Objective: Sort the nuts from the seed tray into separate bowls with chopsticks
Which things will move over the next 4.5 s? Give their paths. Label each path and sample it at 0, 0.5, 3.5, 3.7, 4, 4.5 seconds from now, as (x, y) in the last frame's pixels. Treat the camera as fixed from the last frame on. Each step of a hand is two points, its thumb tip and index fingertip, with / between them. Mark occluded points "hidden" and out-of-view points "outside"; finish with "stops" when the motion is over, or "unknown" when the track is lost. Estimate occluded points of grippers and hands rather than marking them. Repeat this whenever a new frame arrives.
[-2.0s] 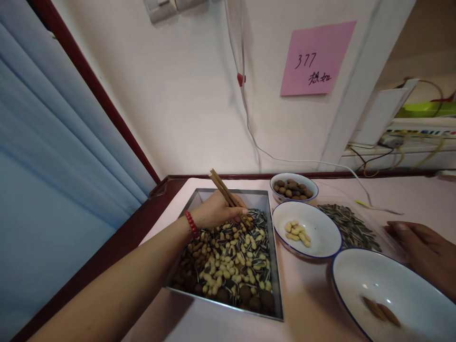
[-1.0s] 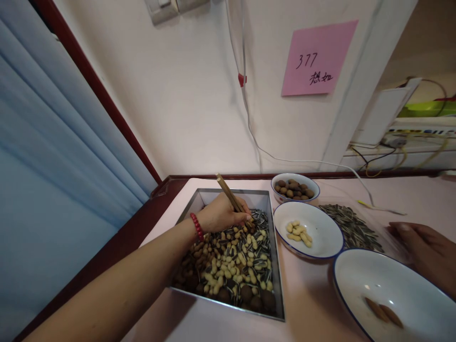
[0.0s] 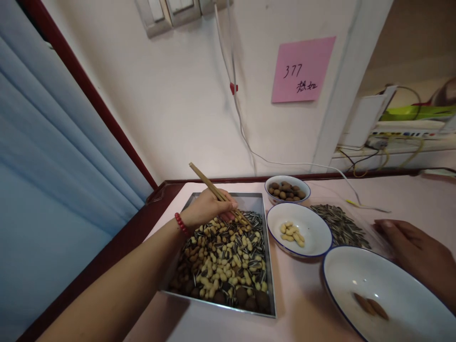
wooden chopsticks: (219, 195) (251, 181) (232, 209) (227, 204) (221, 201) (251, 188)
brown almond: (248, 228) (302, 231) (371, 297) stops
brown almond: hidden hidden hidden hidden (252, 235) (326, 250)
left hand: (243, 206)/(237, 208) (291, 193)/(278, 197) (250, 224)/(247, 227) (247, 219)/(245, 221) (241, 211)/(238, 214) (304, 208)/(295, 212)

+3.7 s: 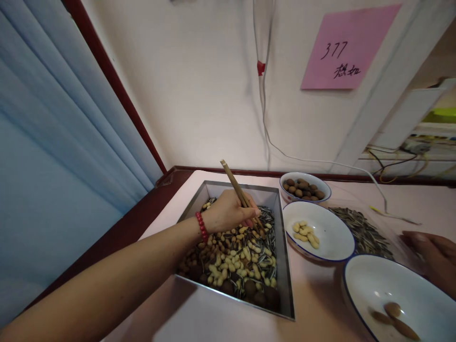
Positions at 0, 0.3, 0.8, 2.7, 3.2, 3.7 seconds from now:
wooden chopsticks: (240, 195) (235, 191) (283, 178) (226, 192) (228, 197) (223, 192)
brown almond: hidden (263, 228) (340, 251) (401, 334) stops
left hand: (262, 212)/(259, 214) (255, 203)/(253, 206) (351, 207)/(335, 211) (240, 208)/(238, 212) (242, 213)/(240, 215) (241, 207)/(237, 211)

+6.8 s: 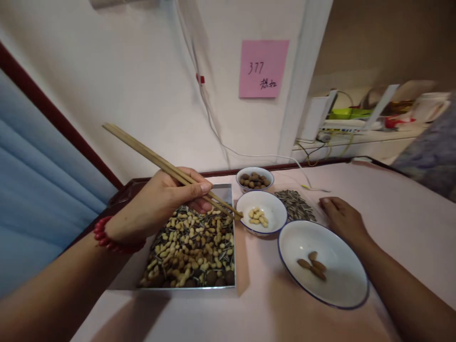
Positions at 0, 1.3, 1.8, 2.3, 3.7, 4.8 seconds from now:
wooden chopsticks: (172, 170) (200, 198) (202, 206) (204, 210) (199, 213) (202, 221)
brown almond: (239, 215) (297, 257) stops
left hand: (217, 187)/(211, 190) (221, 215)/(217, 217) (219, 224)/(220, 224) (221, 227)/(220, 228) (216, 229)/(218, 229) (218, 232)/(223, 232)

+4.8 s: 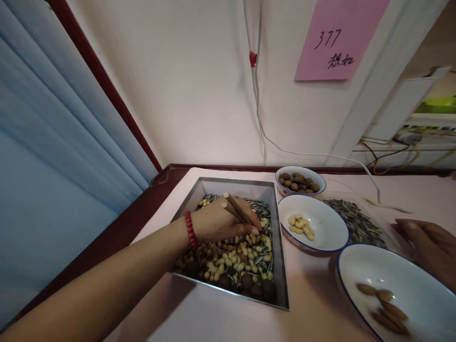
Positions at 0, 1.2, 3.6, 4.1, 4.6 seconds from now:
wooden chopsticks: (241, 216) (218, 182) (212, 197) (209, 205) (208, 210)
left hand: (259, 232)/(264, 233) (251, 199)/(247, 203) (234, 215)/(233, 216) (232, 222)/(237, 223) (232, 231)/(238, 230)

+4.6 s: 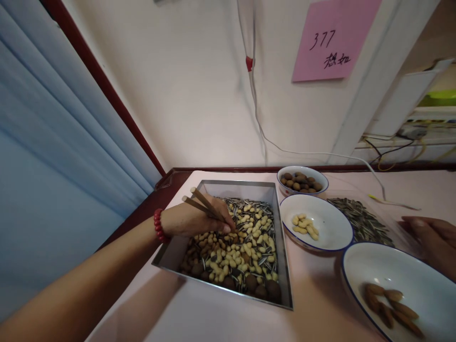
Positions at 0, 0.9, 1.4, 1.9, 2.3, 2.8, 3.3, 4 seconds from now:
wooden chopsticks: (211, 212) (210, 221) (218, 213) (214, 194) (206, 189) (345, 199) (332, 200) (208, 206)
brown almond: hidden hidden hidden (233, 230) (244, 230) outside hidden hidden
left hand: (234, 232)/(240, 231) (233, 238)/(241, 239) (235, 229)/(240, 229) (236, 209)/(232, 212) (228, 194)/(226, 198) (426, 233)/(415, 238) (448, 247)/(400, 245) (230, 231)/(231, 227)

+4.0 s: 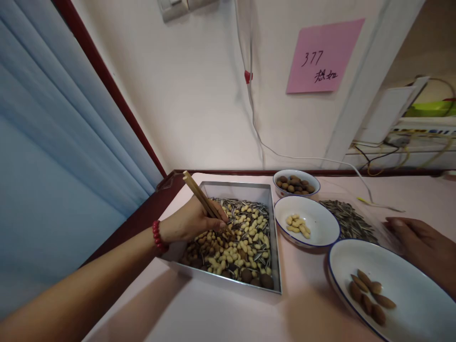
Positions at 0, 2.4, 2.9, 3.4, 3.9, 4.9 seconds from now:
wooden chopsticks: (208, 204) (185, 189) (205, 205) (201, 203) (207, 207) (213, 214)
left hand: (227, 227)/(229, 223) (227, 209)/(222, 208) (222, 221)/(223, 222) (222, 221)/(223, 222) (223, 222)/(224, 224) (227, 226)/(230, 228)

